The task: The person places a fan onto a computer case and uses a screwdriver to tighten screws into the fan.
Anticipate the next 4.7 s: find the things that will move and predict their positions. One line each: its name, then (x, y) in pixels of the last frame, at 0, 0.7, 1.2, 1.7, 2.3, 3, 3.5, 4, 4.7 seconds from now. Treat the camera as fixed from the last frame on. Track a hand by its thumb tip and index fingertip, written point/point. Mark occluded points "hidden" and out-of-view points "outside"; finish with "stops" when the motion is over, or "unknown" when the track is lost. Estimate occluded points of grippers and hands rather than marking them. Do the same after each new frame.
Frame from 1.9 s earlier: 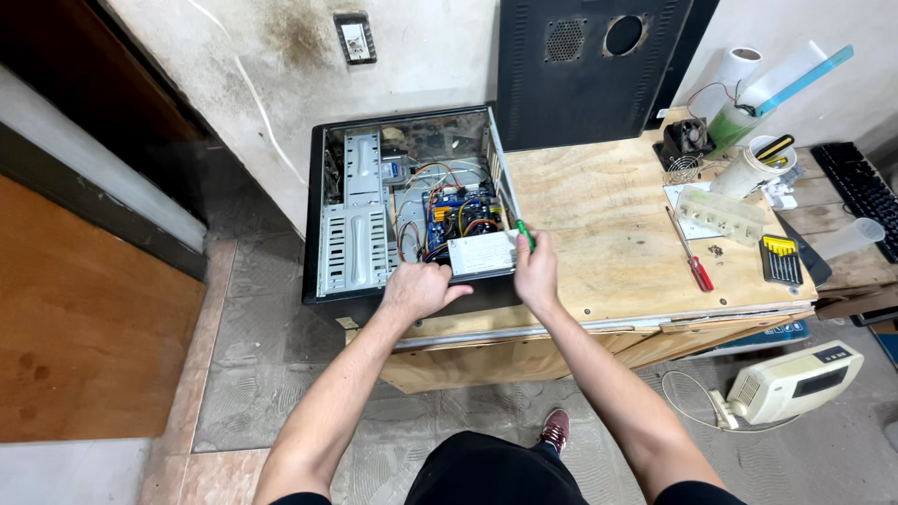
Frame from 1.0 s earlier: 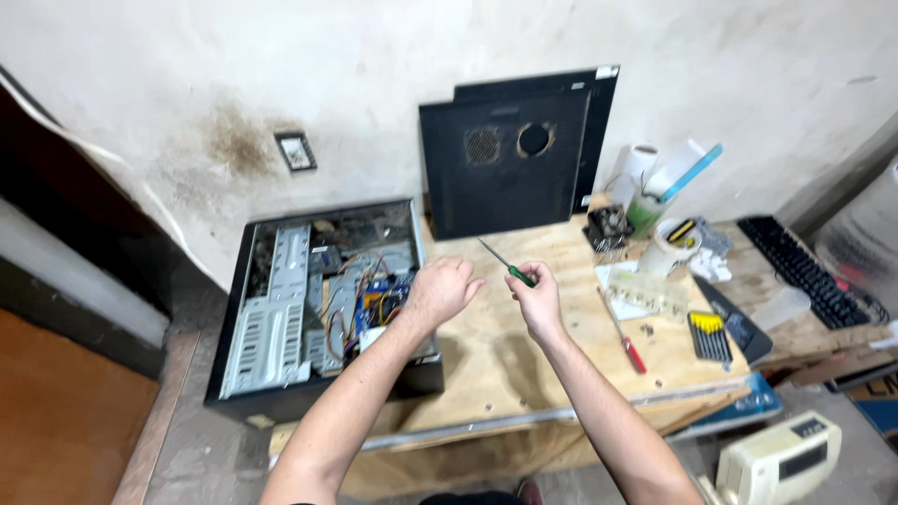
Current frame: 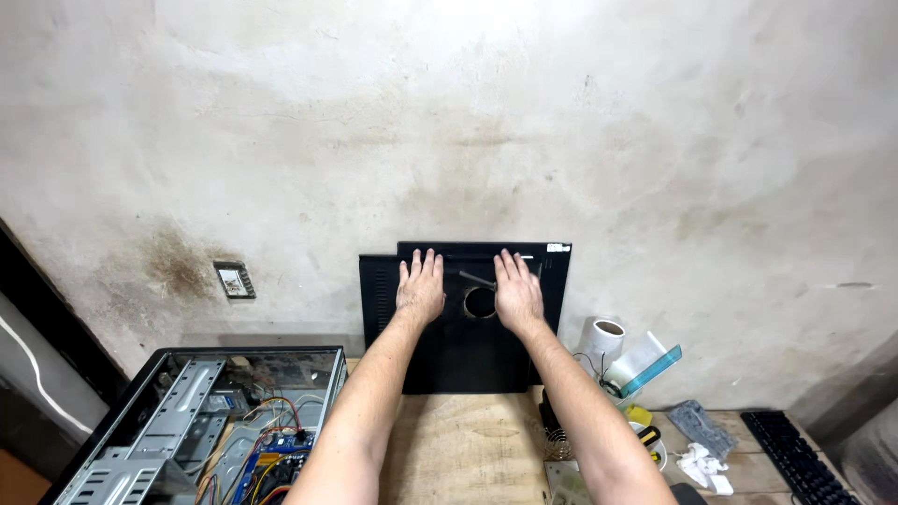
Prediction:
green-handled screwdriver: (484, 282) (504, 314) hidden hidden outside outside outside outside outside
black side panel with round fan hole: (456, 323) (460, 348) (463, 438) (458, 461) (462, 447) (457, 447) (455, 455) stops
left hand: (443, 297)/(439, 258) (453, 315)/(449, 312) (444, 477)/(445, 479) outside outside/(447, 486) outside/(443, 493) outside outside outside
right hand: (502, 286)/(497, 258) (511, 321)/(516, 317) (531, 485)/(519, 471) outside outside outside outside outside outside

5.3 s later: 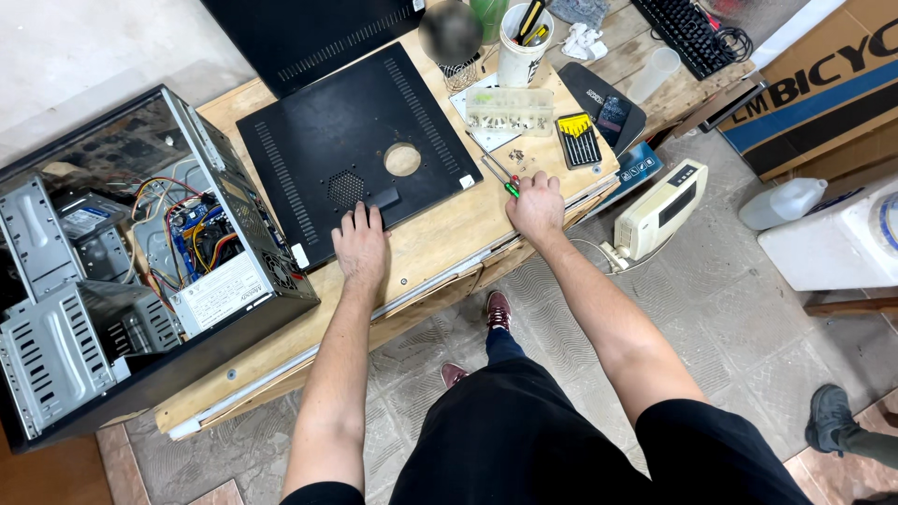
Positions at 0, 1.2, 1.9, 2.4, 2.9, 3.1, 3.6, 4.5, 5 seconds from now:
black computer fan: (452, 28) (452, 28) (452, 28) (450, 23) (422, 22) (413, 87) (419, 196) (454, 237) (437, 212)
left hand: (386, 234)/(373, 207) (410, 231)/(393, 228) (437, 63)/(430, 67) (437, 12)/(427, 11) (398, 24)/(395, 28) (385, 98)/(385, 99) (396, 209)/(392, 201) (421, 234)/(414, 187) (417, 219)/(410, 170)
right hand: (515, 200)/(527, 190) (465, 206)/(468, 197) (480, 122)/(474, 120) (517, 98)/(509, 98) (491, 98)/(483, 95) (458, 105)/(453, 93) (441, 188)/(439, 167) (467, 247)/(469, 228) (426, 270)/(428, 221)

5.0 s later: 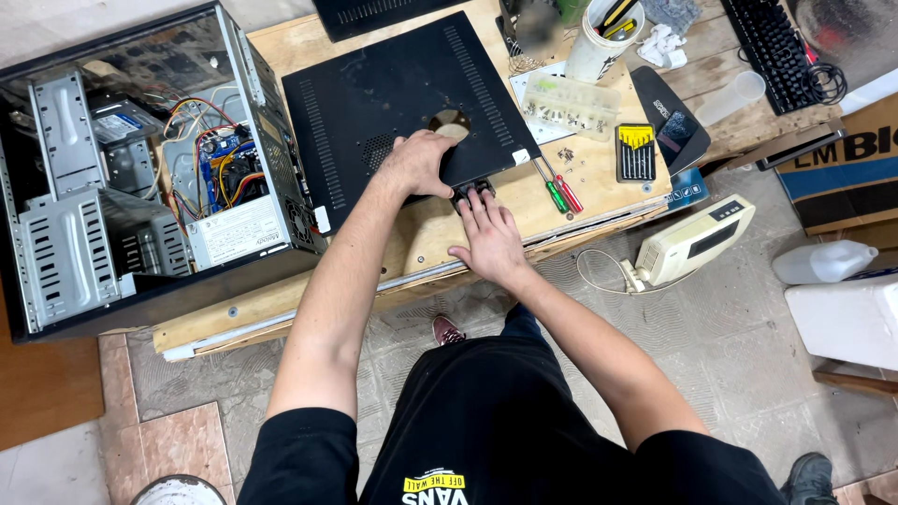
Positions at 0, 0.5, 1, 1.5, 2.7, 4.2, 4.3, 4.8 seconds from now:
black side panel with round fan hole: (404, 116) (412, 145) (410, 147) (413, 151) stops
black computer fan: (473, 194) (462, 167) stops
left hand: (451, 197)/(455, 143) (469, 228)/(469, 182) (475, 221)/(477, 201) (467, 179)/(467, 179) (442, 250)/(429, 204) (429, 234)/(445, 213) stops
right hand: (448, 250)/(461, 201) (487, 231)/(490, 185) (493, 224)/(508, 187) (501, 231)/(500, 177) (500, 224)/(509, 171) (502, 229)/(509, 172) stops

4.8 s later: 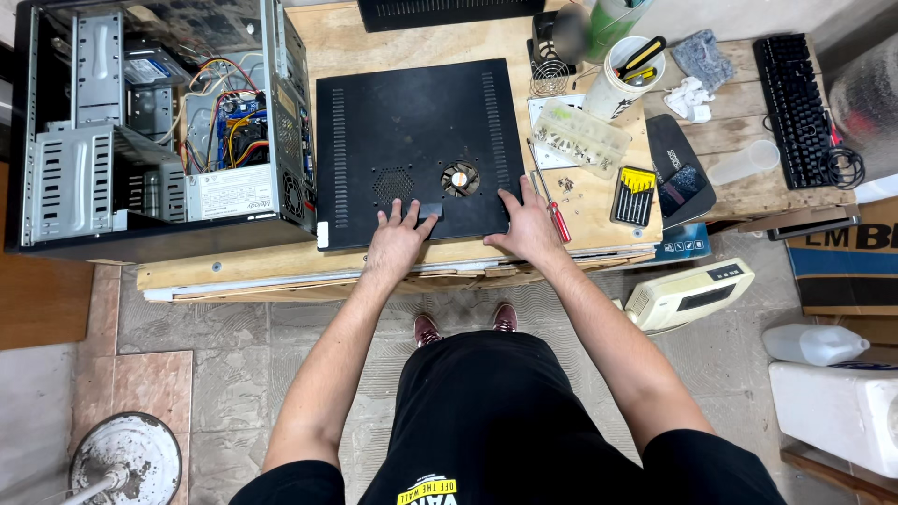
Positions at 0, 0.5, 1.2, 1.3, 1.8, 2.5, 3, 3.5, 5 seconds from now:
left hand: (413, 239)/(434, 218) (412, 242)/(433, 219) (414, 241)/(435, 219) (413, 240)/(433, 218) (413, 240)/(434, 217) (414, 239)/(434, 218) (414, 240)/(434, 218) (414, 241)/(433, 218) (447, 234)/(439, 203)

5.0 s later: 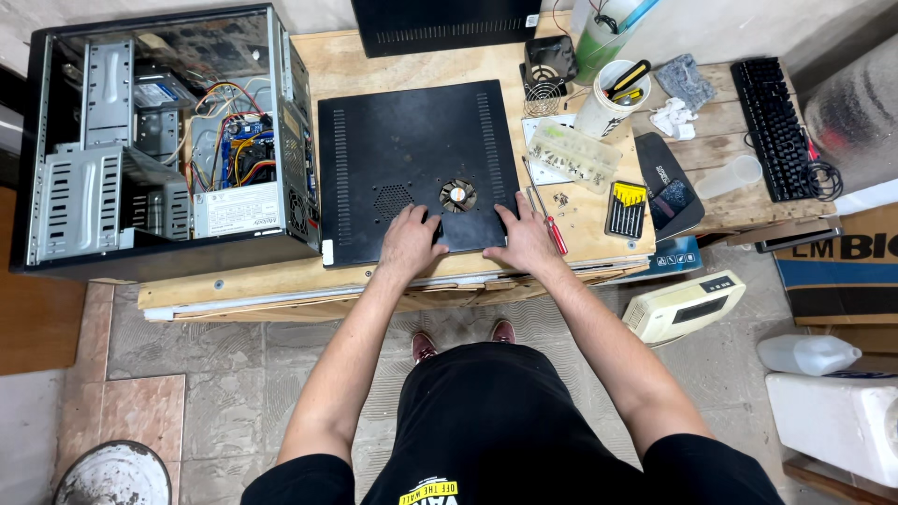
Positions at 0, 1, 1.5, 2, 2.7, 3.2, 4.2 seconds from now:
left hand: (446, 248)/(438, 219) (458, 204)/(469, 193) (459, 203)/(470, 193) (460, 203)/(470, 194) (466, 202)/(471, 194) (465, 202)/(472, 195) (453, 204)/(448, 178)
right hand: (485, 254)/(498, 207) (497, 226)/(505, 202) stops

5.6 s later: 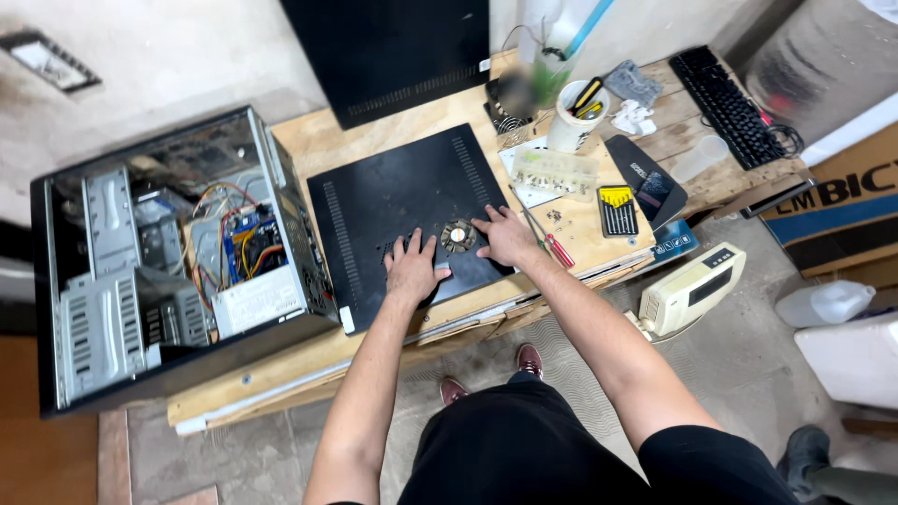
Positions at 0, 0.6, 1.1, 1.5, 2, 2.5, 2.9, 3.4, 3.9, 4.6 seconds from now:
round wire fan grille: (511, 126) (511, 126) (511, 126) (512, 132) (464, 179) (458, 238) stops
left hand: (451, 270)/(433, 239) (465, 229)/(461, 219) (501, 156)/(497, 153) (506, 133)/(500, 133) (454, 179)/(451, 173) (450, 241)/(442, 235) (467, 247)/(459, 229) stops
right hand: (477, 255)/(473, 221) (494, 231)/(493, 217) (579, 171)/(559, 177) (589, 183)/(575, 188) (519, 210)/(515, 198) (477, 256)/(476, 238) (477, 255)/(478, 240) (484, 253)/(478, 241) stops

